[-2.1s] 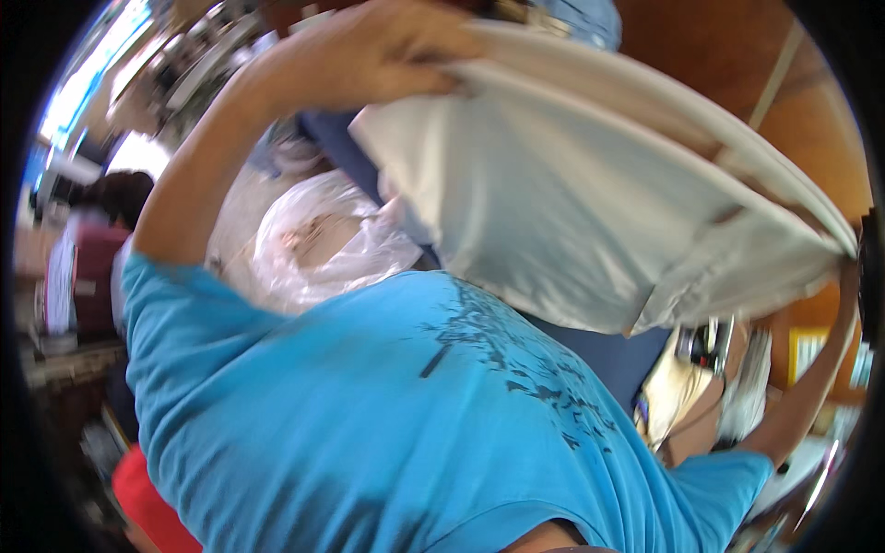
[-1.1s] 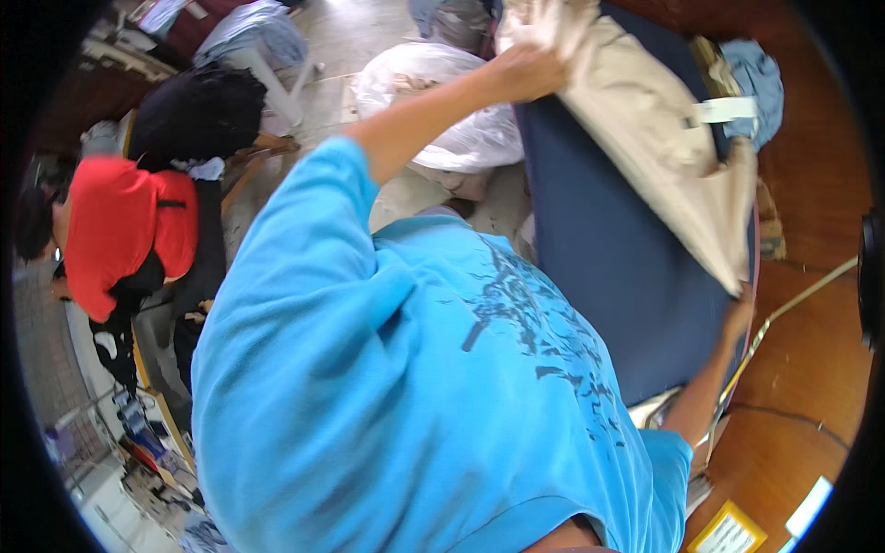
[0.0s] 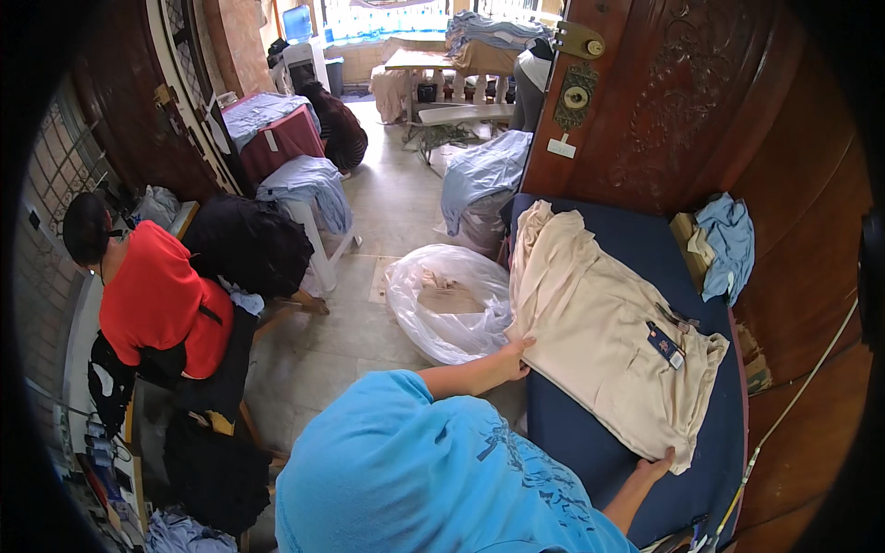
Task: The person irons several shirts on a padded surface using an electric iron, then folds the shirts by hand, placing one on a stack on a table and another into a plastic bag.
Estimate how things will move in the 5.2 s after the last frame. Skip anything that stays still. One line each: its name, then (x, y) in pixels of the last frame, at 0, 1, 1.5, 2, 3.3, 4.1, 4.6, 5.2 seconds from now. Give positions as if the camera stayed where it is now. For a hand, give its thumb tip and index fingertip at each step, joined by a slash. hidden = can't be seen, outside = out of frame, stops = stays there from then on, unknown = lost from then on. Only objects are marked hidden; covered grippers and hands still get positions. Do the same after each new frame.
beige long-sleeved shirt: (608, 339) (502, 224) (366, 155) (386, 99) (417, 33) (418, 62) (420, 60) (425, 71)
left hand: (537, 338)/(530, 341) (380, 166)/(399, 174) (297, 159)/(308, 164) (327, 108)/(336, 113) (380, 34)/(382, 35) (398, 61)/(397, 58) (412, 55)/(414, 53) (451, 65)/(456, 62)
right hand: (676, 444)/(667, 440) (787, 204)/(773, 193) (508, 98)/(498, 98) (465, 73)/(465, 77) (456, 29)/(455, 29) (446, 59)/(445, 56) (451, 55)/(450, 52) (454, 51)/(453, 49)

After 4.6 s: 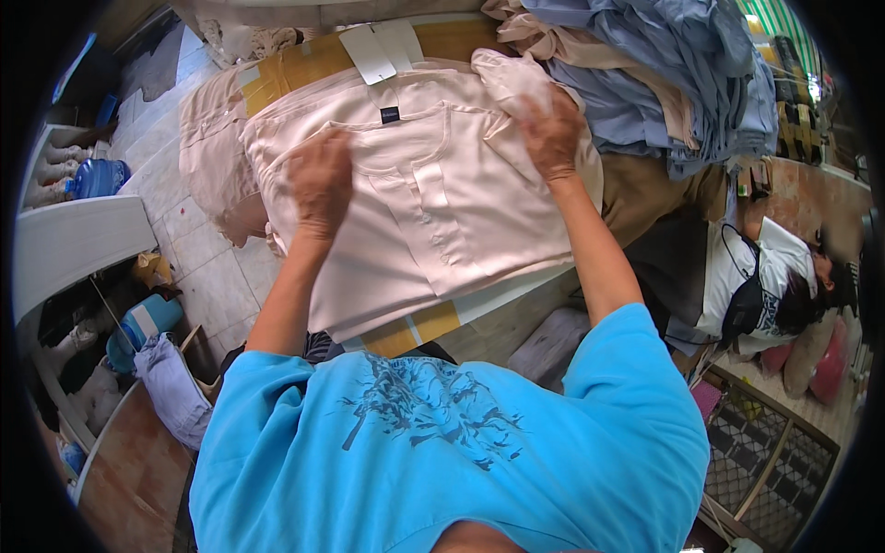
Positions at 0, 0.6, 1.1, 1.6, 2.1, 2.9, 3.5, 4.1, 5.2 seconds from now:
beige long-sleeved shirt: (429, 214) (443, 222) (429, 208) (429, 197) (434, 199) (438, 192) (432, 161) (470, 206) hidden
left hand: (348, 153)/(348, 133) (512, 131)/(527, 114) (509, 131)/(522, 111) (388, 288)/(408, 267) (367, 287)/(370, 279) (353, 305)/(349, 295) (406, 134)/(389, 119) (525, 259)/(536, 223) (555, 453)/(555, 450)
right hand: (529, 113)/(525, 94) (551, 107)/(547, 91) (530, 180)/(533, 157) (556, 231)/(550, 214) (581, 224)/(583, 220) (525, 220)/(544, 198) (505, 438)/(507, 428) (503, 442)/(508, 432) (591, 519)/(597, 515)

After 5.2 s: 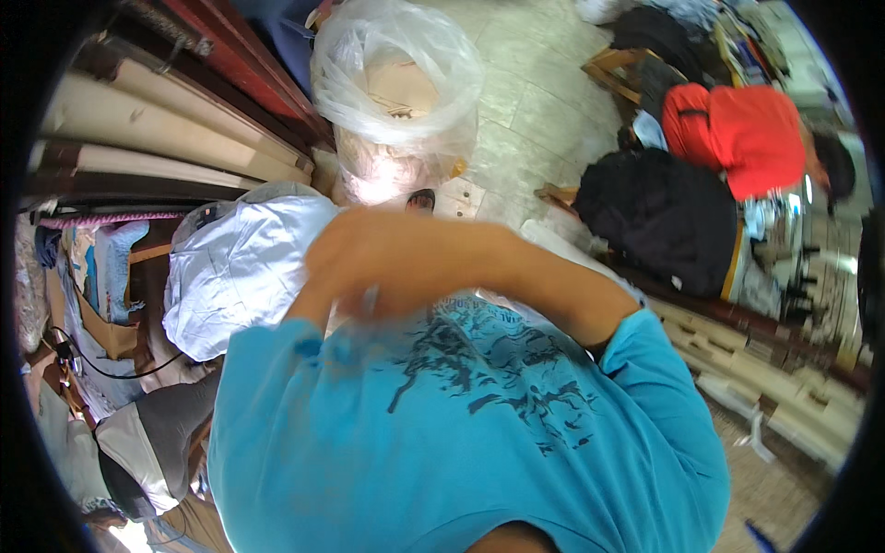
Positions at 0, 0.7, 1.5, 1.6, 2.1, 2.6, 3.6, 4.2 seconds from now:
wrinkled beige long-sleeved shirt: (398, 94) (424, 46) hidden hidden outside outside outside hidden
left hand: (366, 214)/(365, 204) (426, 102)/(429, 113) unknown
right hand: (369, 310)/(337, 307) (580, 219)/(575, 218) (622, 45)/(617, 41) (621, 33)/(616, 29) outside outside outside unknown

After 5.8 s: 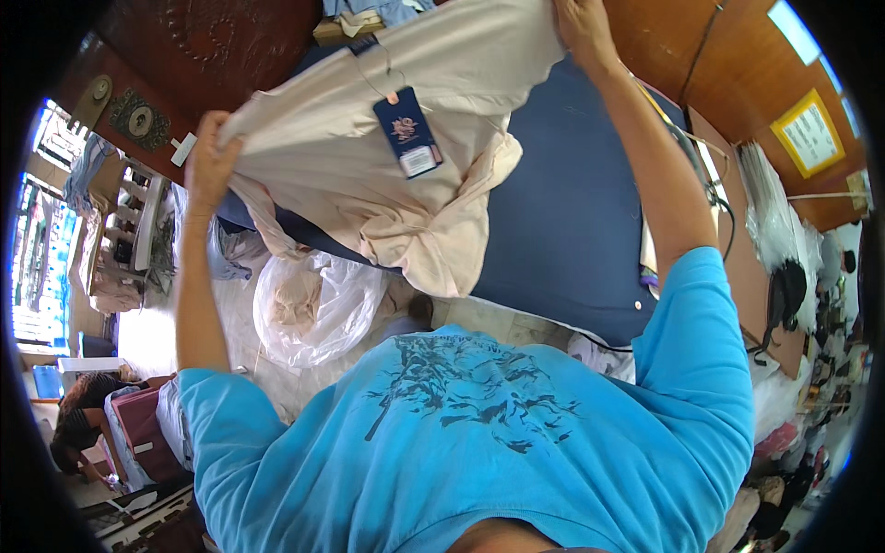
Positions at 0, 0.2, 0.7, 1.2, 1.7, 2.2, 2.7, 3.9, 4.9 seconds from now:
wrinkled beige long-sleeved shirt: (401, 145) (440, 141) (428, 142) (560, 32) (399, 138) (412, 137) (425, 109) (404, 115) (417, 131)
left hand: (237, 132)/(233, 118) (135, 79)/(135, 52) unknown
right hand: outside outside (702, 24)/(695, 17) (686, 18)/outside (550, 198)/(549, 175) (605, 144)/(603, 139) (624, 120)/(622, 119) (604, 180)/(601, 170) (591, 234)/(596, 223)

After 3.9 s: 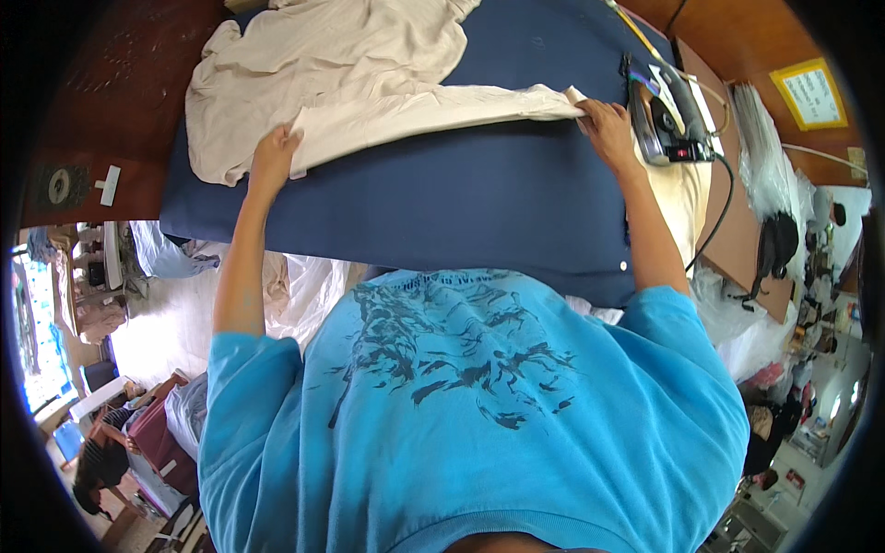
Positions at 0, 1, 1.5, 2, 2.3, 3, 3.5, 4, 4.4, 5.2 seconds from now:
wrinkled beige long-sleeved shirt: (332, 76) (350, 93) (355, 89) (362, 79) (366, 80) (375, 63) (380, 60) (371, 57) (369, 61) (355, 68)
left hand: (304, 134)/(298, 133) (444, 173)/(443, 159) (447, 149)/(449, 141) (429, 130)/(440, 114) (465, 190)/(475, 178) (455, 129)/(456, 131) (444, 113)/(448, 117) (445, 113)/(449, 116) (453, 123)/(454, 126) (460, 130)/(458, 131)
right hand: (581, 124)/(577, 112) (568, 186)/(573, 174) (586, 163)/(592, 162) (560, 218)/(555, 189) (596, 182)/(597, 167) (594, 157)/(592, 164) (605, 107)/(608, 106) (544, 127)/(552, 121) (547, 107)/(546, 104) (568, 78)/(569, 72)

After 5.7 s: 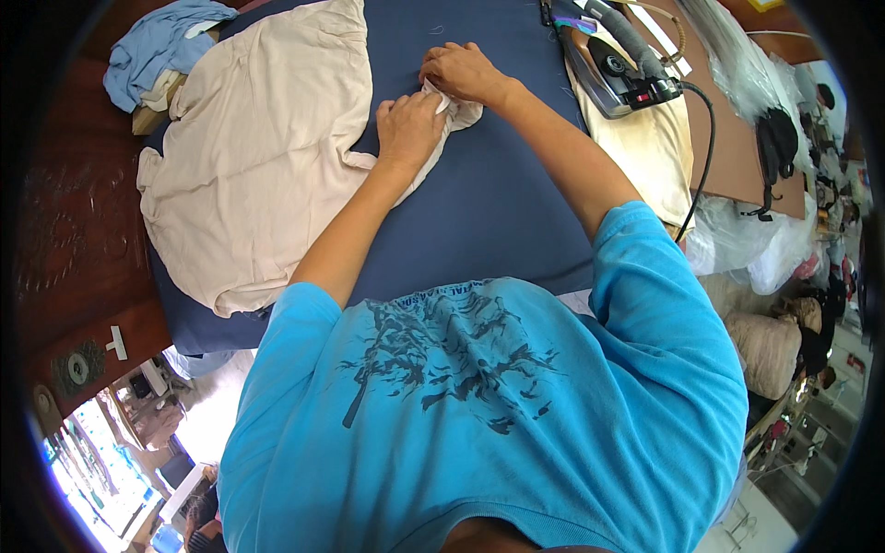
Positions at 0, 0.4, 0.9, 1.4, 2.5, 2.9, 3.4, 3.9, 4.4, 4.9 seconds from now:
wrinkled beige long-sleeved shirt: (263, 152) (256, 160) (249, 160) (252, 159) (256, 167) (256, 157) (255, 162) (254, 164) (255, 169) (254, 179)
left hand: (446, 118)/(439, 104) (385, 136)/(389, 110) (320, 117)/(314, 120) (337, 115)/(333, 115) (436, 107)/(416, 87) (420, 104)/(403, 90) (379, 86)/(378, 107) (405, 90)/(412, 103) (415, 96)/(423, 109) (366, 195)/(370, 179)
right hand: (438, 76)/(429, 72) (480, 69)/(494, 49) (540, 135)/(533, 125) (498, 125)/(489, 107) (478, 71)/(470, 65) (442, 87)/(437, 70) (467, 129)/(476, 118) (448, 125)/(463, 129) (478, 132)/(479, 118) (557, 140)/(555, 132)

